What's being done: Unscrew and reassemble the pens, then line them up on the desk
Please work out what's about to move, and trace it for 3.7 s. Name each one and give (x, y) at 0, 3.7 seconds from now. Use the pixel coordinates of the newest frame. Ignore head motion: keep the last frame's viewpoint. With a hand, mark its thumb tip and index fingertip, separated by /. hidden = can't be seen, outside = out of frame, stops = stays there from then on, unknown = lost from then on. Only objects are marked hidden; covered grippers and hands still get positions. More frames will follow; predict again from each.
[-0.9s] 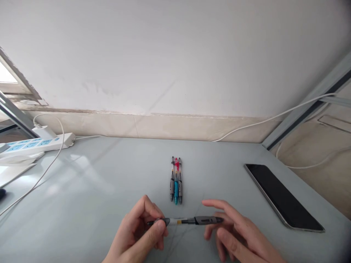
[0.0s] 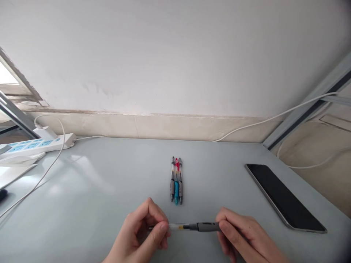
clear pen with gray grip: (186, 227) (168, 183)
left hand: (165, 217)/(162, 232) (161, 204)/(169, 170)
right hand: (216, 216)/(228, 250) (207, 221)/(198, 219)

